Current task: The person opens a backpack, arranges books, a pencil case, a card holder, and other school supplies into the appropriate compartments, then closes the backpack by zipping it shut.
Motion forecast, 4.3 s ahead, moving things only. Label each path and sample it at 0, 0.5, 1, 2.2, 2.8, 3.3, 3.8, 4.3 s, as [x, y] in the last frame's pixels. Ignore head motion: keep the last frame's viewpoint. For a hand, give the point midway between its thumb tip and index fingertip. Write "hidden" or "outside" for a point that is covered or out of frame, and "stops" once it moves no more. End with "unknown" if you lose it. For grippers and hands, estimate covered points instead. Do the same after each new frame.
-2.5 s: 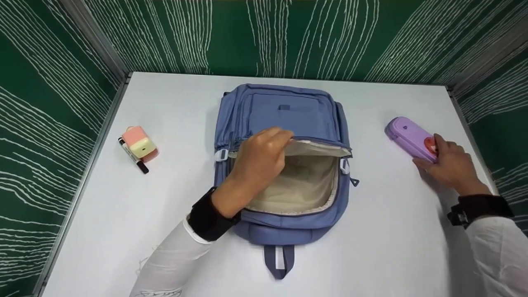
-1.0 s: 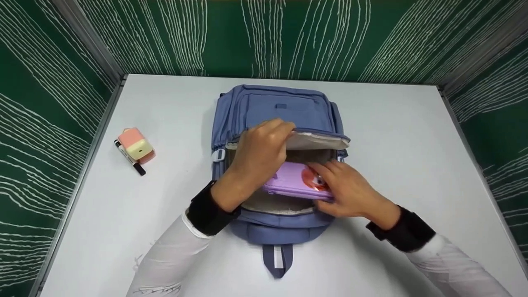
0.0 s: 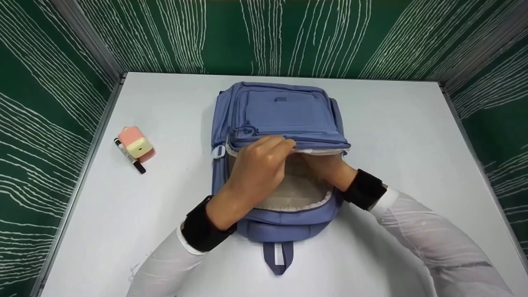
small pink and yellow box: [136, 144] [136, 144] [136, 144] [136, 144] [137, 140] [137, 138] [157, 134] [194, 151]
left hand: [299, 144] [300, 150] [299, 156] [247, 158] [154, 130] [151, 135] [171, 128] [211, 155]

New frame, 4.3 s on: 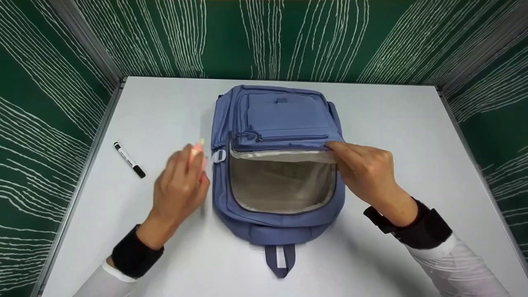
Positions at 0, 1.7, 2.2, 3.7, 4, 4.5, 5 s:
right hand: [341, 146] [338, 157] [333, 175] [350, 146] [355, 145] [359, 156] [361, 174]

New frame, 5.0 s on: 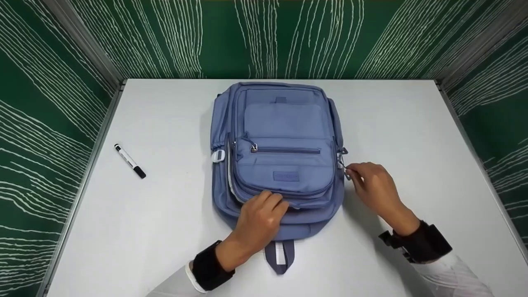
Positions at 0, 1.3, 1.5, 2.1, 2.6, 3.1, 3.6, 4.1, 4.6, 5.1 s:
left hand: [293, 201] [292, 203] [292, 201] [317, 213] [317, 206] [317, 208] [323, 223] [323, 227] [323, 223] [321, 218]
right hand: [359, 170] [351, 214] [355, 214] [356, 215] [340, 227] [315, 232] [317, 233] [320, 229] [327, 223] [325, 214]

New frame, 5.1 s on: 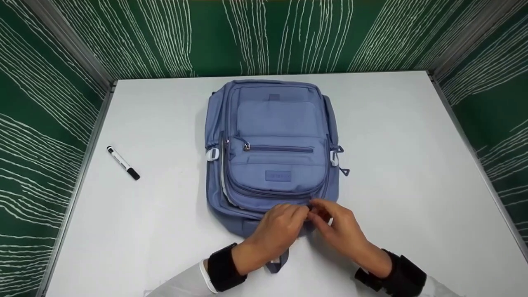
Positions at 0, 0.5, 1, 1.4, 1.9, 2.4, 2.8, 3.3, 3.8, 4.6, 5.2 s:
left hand: [315, 213] [312, 209] [313, 208] [309, 210] [304, 219] [282, 219] [254, 205] [235, 189] [222, 181] [231, 191] [226, 183]
right hand: [320, 208] [318, 207] [316, 213] [321, 206] [321, 202] [328, 198] [333, 195] [332, 196] [335, 195] [303, 205] [284, 202]

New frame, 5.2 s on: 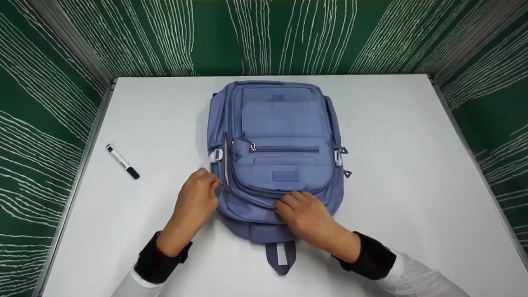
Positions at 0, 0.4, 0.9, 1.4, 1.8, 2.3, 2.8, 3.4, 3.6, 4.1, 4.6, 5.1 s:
left hand: [228, 184] [224, 168] [222, 143] [229, 130] [241, 151] [239, 165] [241, 184] [259, 207] [274, 217] [291, 216] [286, 209] [269, 189]
right hand: [286, 204] [289, 204] [289, 207] [289, 206] [288, 205] [287, 205] [286, 204] [287, 203] [288, 203] [293, 201] [292, 207] [290, 214]

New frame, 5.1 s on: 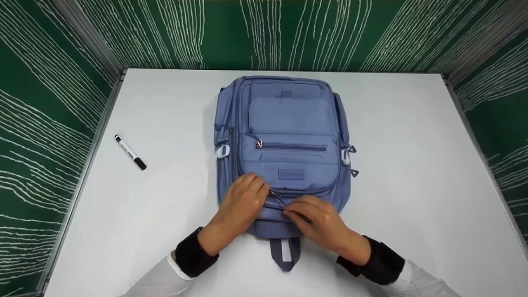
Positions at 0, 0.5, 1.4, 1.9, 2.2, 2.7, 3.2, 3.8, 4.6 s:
white marker with black cap: [130, 152] [130, 152] [130, 152] [130, 152] [130, 152] [130, 152] [130, 152] [130, 152] [142, 141]
left hand: [274, 185] [271, 184] [268, 182] [265, 183] [268, 175] [274, 149] [228, 131] [153, 138] [149, 156]
right hand: [295, 211] [332, 204] [368, 152] [364, 133] [354, 142] [329, 158] [335, 146] stops

